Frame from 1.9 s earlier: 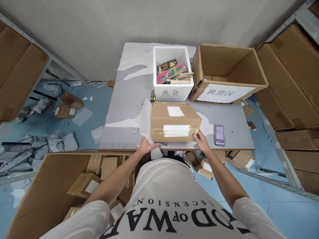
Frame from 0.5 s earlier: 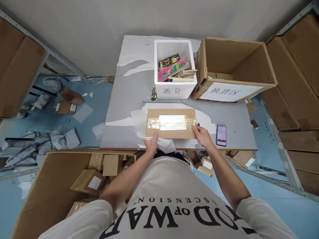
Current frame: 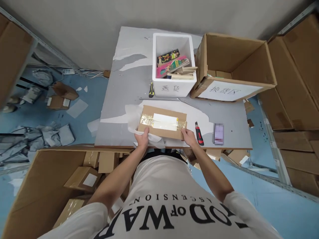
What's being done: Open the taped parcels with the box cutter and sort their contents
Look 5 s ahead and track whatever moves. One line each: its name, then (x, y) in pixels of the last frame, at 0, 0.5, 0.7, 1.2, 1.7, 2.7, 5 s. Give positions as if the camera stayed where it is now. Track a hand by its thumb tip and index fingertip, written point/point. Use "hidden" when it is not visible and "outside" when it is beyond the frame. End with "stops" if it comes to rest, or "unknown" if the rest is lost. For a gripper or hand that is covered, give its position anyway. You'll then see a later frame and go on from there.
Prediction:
large taped cardboard parcel: (163, 122) (168, 123) (168, 122) (168, 122) (168, 123) (168, 123) (208, 180)
red and black box cutter: (199, 134) (198, 126) (197, 126) (144, 124) (152, 128) (210, 130) (205, 135)
white wrapping sheet: (142, 131) (148, 136) (148, 136) (143, 129) (143, 131) (151, 136) hidden
left hand: (149, 127)/(143, 125) (156, 130)/(147, 127) (156, 129)/(148, 127) (156, 129)/(148, 126) (155, 129)/(147, 127) (156, 128)/(148, 127) (199, 157)/(200, 148)
right hand: (182, 127)/(181, 131) (194, 130)/(198, 127) (198, 132)/(202, 127) (163, 121)/(152, 119) (169, 122)/(158, 121) (209, 127)/(210, 125) (233, 179)/(231, 172)

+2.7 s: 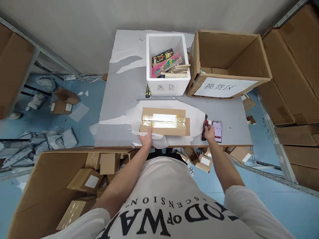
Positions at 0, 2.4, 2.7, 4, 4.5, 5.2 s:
large taped cardboard parcel: (164, 122) (204, 178) hidden hidden hidden hidden
small taped cardboard parcel: hidden hidden hidden outside (110, 220) (112, 218)
left hand: (151, 127)/(144, 126) (195, 155)/(197, 146) (161, 130)/(156, 117) outside unknown
right hand: (206, 125)/(207, 123) (230, 177)/(229, 170) (213, 131)/(216, 122) (83, 207)/(78, 195) (121, 200)/(110, 202) (122, 204)/(107, 204)

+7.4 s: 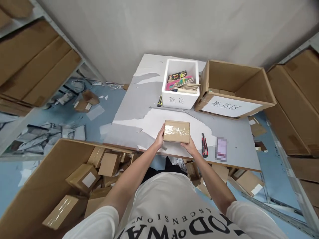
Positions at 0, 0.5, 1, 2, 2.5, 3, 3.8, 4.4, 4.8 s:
right hand: (180, 144)/(184, 130) (183, 140)/(189, 129) (194, 138)/(190, 137) (198, 136)/(194, 132) (191, 140)/(191, 135) unknown

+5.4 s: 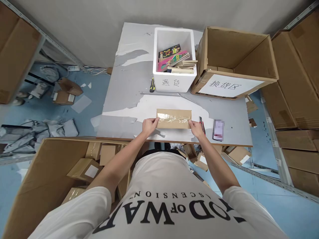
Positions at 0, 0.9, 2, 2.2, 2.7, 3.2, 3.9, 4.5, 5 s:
red and black box cutter: (202, 125) (202, 125) (202, 125) (202, 125) (202, 125) (202, 125) (201, 125) (169, 116) (168, 117)
left hand: (159, 119)/(157, 125) (158, 131)/(158, 126) (158, 119)/(156, 126) (156, 119)/(157, 124) (159, 131)/(159, 128) (158, 119)/(157, 124) (164, 124)/(157, 118) (167, 132)/(167, 123) (166, 133)/(167, 122)
right hand: (189, 120)/(189, 128) (185, 131)/(185, 125) (184, 123)/(184, 129) (186, 122)/(183, 127) (181, 132)/(181, 128) (186, 123)/(187, 129) (201, 130)/(206, 128) (174, 120)/(169, 113) (174, 119)/(164, 115)

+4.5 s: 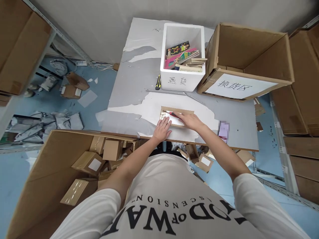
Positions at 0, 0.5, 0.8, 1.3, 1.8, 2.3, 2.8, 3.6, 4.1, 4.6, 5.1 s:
red and black box cutter: (174, 115) (173, 116) (180, 117) (205, 123) (202, 117) (194, 118) (221, 126) (201, 126) (200, 127) (202, 132) (202, 138)
left hand: (171, 131)/(171, 121) (170, 131)/(171, 121) (170, 132)/(171, 121) (171, 131)/(171, 120) (171, 132)/(171, 120) (170, 132)/(171, 120) (171, 131)/(171, 120) (172, 128)/(170, 108) stops
right hand: (179, 119)/(174, 112) (179, 118)/(169, 113) (187, 120)/(176, 115) (217, 127)/(202, 120) (206, 121)/(199, 115) (203, 120)/(189, 116) (227, 134)/(221, 124) (201, 128)/(201, 121) (199, 131)/(201, 123) (202, 135)/(201, 126) (202, 142)/(200, 133)

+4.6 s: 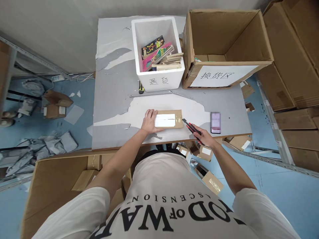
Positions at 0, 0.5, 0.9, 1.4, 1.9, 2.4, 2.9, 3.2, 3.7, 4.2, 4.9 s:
red and black box cutter: (192, 130) (194, 136) (195, 130) (188, 128) (178, 100) (178, 102) (183, 136) (186, 131) (180, 107) (186, 122) (186, 124)
left hand: (164, 131)/(158, 111) (163, 131)/(159, 112) (156, 117)/(150, 106) (150, 115)/(151, 114) (160, 138)/(159, 138) (160, 139)/(159, 136) (161, 106)/(162, 103) (158, 107)/(158, 106) (149, 123)/(147, 124) (156, 124)/(158, 112) (166, 129)/(159, 112)
right hand: (193, 133)/(191, 124) (194, 140)/(192, 130) (195, 132)/(194, 129) (188, 127)/(187, 127) (175, 99)/(176, 100) (176, 102)/(178, 102) (183, 137)/(184, 134) (187, 132)/(186, 131) (178, 105)/(179, 106) (186, 123)/(188, 116) (186, 126)/(187, 118)

